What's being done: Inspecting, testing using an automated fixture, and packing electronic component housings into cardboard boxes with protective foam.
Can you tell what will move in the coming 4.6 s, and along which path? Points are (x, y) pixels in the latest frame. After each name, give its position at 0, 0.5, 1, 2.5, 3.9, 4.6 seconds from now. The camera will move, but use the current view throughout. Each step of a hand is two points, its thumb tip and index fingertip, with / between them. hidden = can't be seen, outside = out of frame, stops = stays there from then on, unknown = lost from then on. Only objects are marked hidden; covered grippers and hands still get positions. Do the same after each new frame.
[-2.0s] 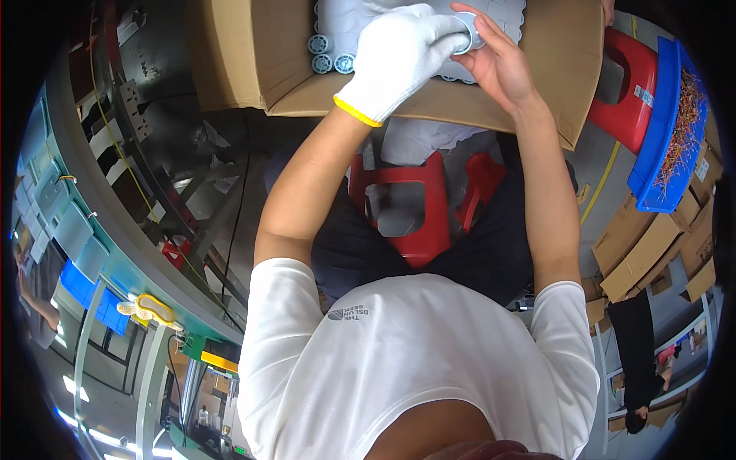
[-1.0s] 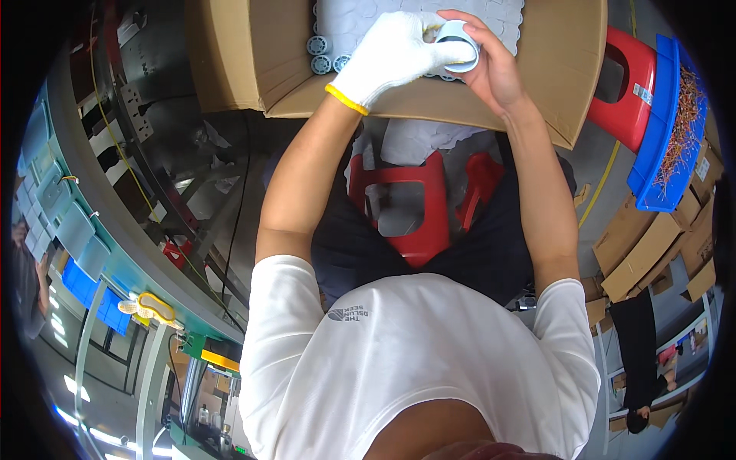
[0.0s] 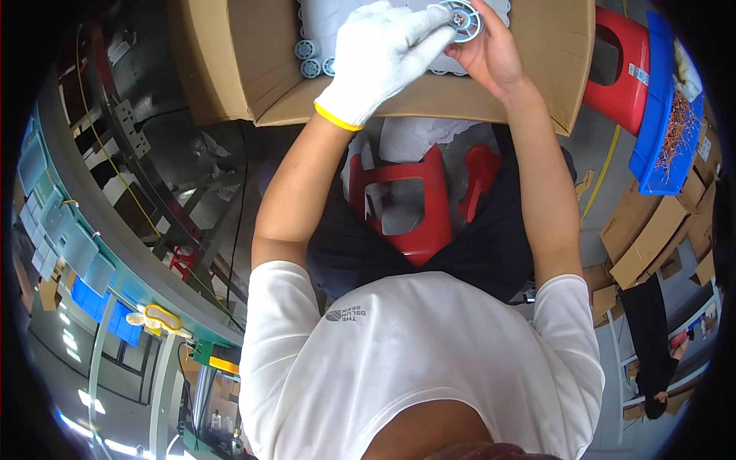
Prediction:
light blue plastic cup housing: (459, 21) (438, 33) (423, 23) (132, 292) (131, 299) (131, 299)
light blue plastic cup housing: (330, 67) (330, 67) (330, 67) hidden hidden (486, 38)
left hand: (449, 34)/(453, 19) (421, 49)/(413, 42) (416, 48)/(406, 44) (272, 21)/outside (184, 38)/(199, 14) (399, 23)/(402, 5)
right hand: outside (440, 20)/(418, 21) (436, 8)/(418, 2) (152, 292)/(139, 300) (334, 70)/(342, 50) (524, 24)/(487, 6)

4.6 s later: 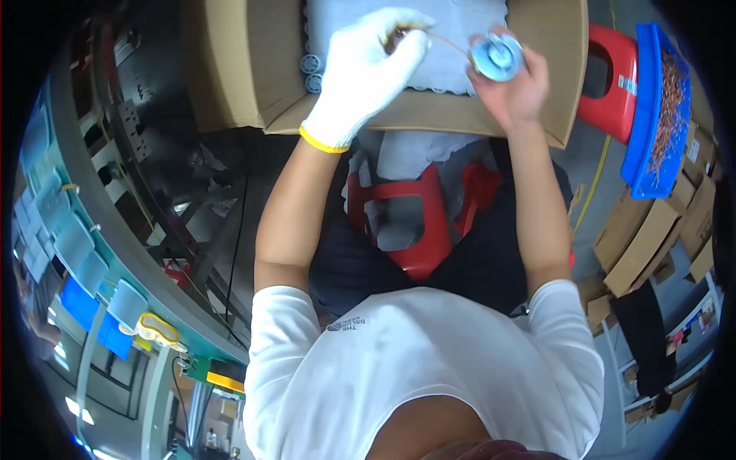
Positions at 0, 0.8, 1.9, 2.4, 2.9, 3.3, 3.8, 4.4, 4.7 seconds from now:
light blue plastic cup housing: (497, 56) (499, 47) (463, 40) (463, 39) (464, 35) (465, 32) (464, 33) stops
left hand: (423, 39)/(425, 22) (454, 48)/(473, 35) (436, 35)/(435, 17) (439, 44)/(444, 29) (440, 46)/(442, 28) (432, 43)/(437, 29) (437, 43)/(439, 27) (438, 33)/(435, 18) (439, 35)/(435, 22)
right hand: (526, 45)/(493, 28) (492, 26)/(476, 28) (476, 20)/(457, 9) (473, 21)/(452, 11) (475, 19)/(454, 11) (478, 17)/(458, 11) (476, 17)/(454, 12) stops

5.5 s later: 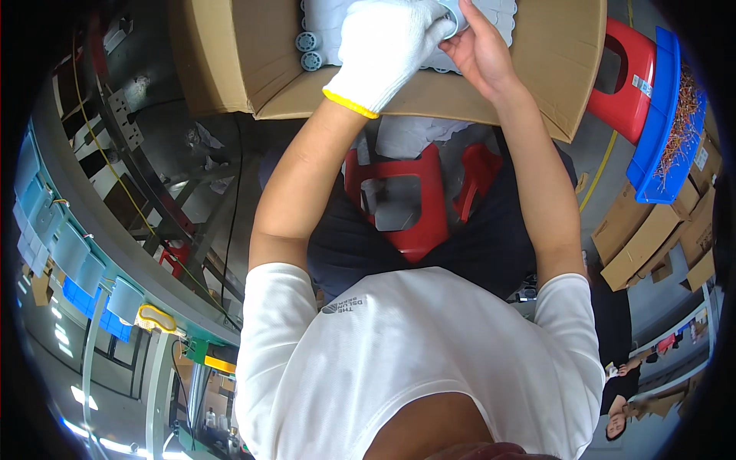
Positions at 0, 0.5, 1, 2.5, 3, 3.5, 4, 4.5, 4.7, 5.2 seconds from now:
light blue plastic cup housing: (451, 17) (454, 21) (447, 18) (460, 30) (457, 17) (452, 11) (458, 16) (473, 60) (442, 117) (118, 233)
left hand: (444, 23)/(437, 11) (458, 28)/(455, 12) (445, 27)/(438, 14) (470, 39)/outside (458, 17)/(449, 9) (446, 18)/(431, 12) (436, 19)/(438, 26) (454, 53)/(461, 59) (423, 91)/(426, 91) (173, 41)/(208, 17)
right hand: outside outside (465, 3)/outside (479, 4)/outside (480, 0)/outside (469, 1)/outside (478, 8)/outside (505, 38)/(486, 27) (487, 88)/(475, 73) (187, 166)/(102, 48)

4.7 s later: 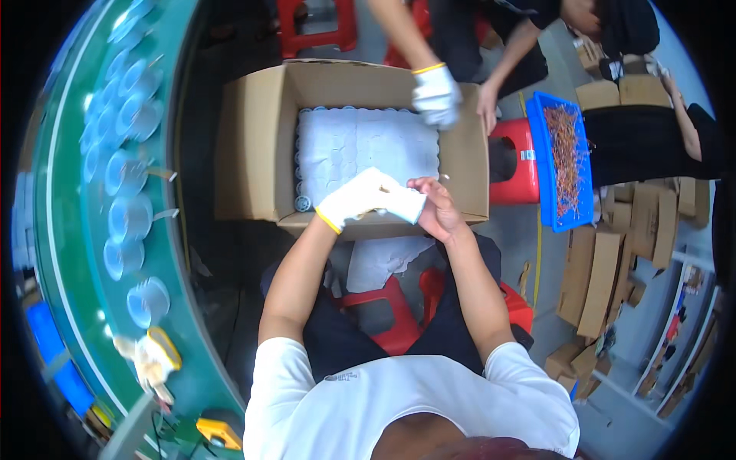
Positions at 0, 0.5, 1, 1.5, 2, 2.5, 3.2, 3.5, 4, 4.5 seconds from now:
light blue plastic cup housing: (406, 204) (327, 157) (149, 244) (141, 255) stops
light blue plastic cup housing: (302, 204) hidden hidden hidden (315, 202) (542, 222) (519, 251) (516, 259) (521, 260) (492, 234)
white foam sheet: (366, 147) (366, 147) (366, 147) (366, 147) (366, 147) (366, 147) (380, 152) (384, 114) (404, 293) (413, 260)
left hand: (393, 198)/(394, 200) (293, 133)/(314, 131) (310, 130)/(328, 127) (263, 131)/(276, 125) (288, 119)/(300, 114) (383, 158)/(380, 160) (386, 170)/(388, 166) (371, 87)/(363, 82) (396, 294)/(396, 284) (408, 285)/(410, 273)
right hand: (426, 187)/(419, 182) (331, 169)/(336, 112) (171, 256)/(160, 206) (349, 168)/(353, 166) (321, 200)/(316, 192) (556, 220)/(539, 206) (511, 254)/(513, 248) (512, 253)/(514, 249) (518, 251)/(517, 247) (556, 203)/(562, 205)

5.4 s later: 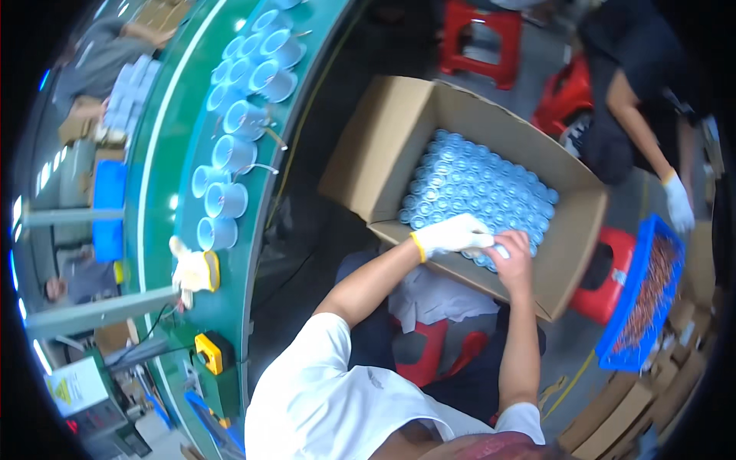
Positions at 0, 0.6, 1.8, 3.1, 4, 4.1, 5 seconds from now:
light blue plastic cup housing: (501, 250) (508, 240) (500, 241) (510, 235) (508, 219) (509, 216) (495, 230)
left hand: (489, 239)/(484, 246) (491, 226)/(493, 221) (480, 226)/(479, 223) (490, 234)/(494, 227) (493, 227)/(494, 217) (492, 222)/(493, 214) (490, 235)/(492, 228)
right hand: (487, 252)/(495, 238) (501, 231)/(501, 229) (502, 220)/(502, 215) (518, 215)/(505, 221) (516, 214)/(511, 205) (519, 213)/(515, 200) (506, 217)/(490, 217)

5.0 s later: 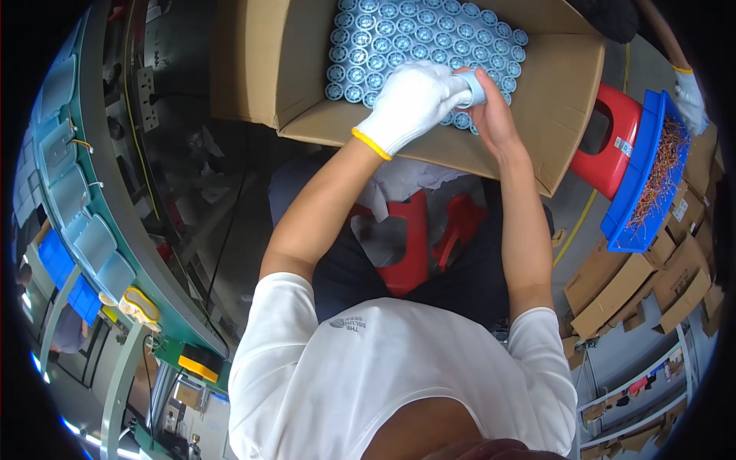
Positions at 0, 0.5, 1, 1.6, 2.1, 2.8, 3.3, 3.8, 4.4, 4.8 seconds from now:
light blue plastic cup housing: (467, 89) (477, 89) (465, 97) (465, 96) (457, 106) (318, 382) (282, 400) (198, 412) (201, 405) (200, 395)
left hand: (462, 98)/(462, 87) (478, 96)/(471, 56) (476, 106)/(483, 73) (475, 100)/(486, 70) (446, 141)/(447, 141) (312, 380)/(324, 376) (289, 407)/(297, 401) (243, 405)/(237, 405) (244, 389)/(235, 389) (246, 392)/(237, 392)
right hand: (481, 69)/(455, 71) (493, 69)/(459, 70) (480, 78)/(450, 80) (488, 78)/(450, 75) (468, 122)/(457, 83) (331, 387)/(305, 376) (295, 401)/(271, 399) (210, 411)/(184, 414) (212, 403)/(188, 409) (210, 395)/(182, 395)

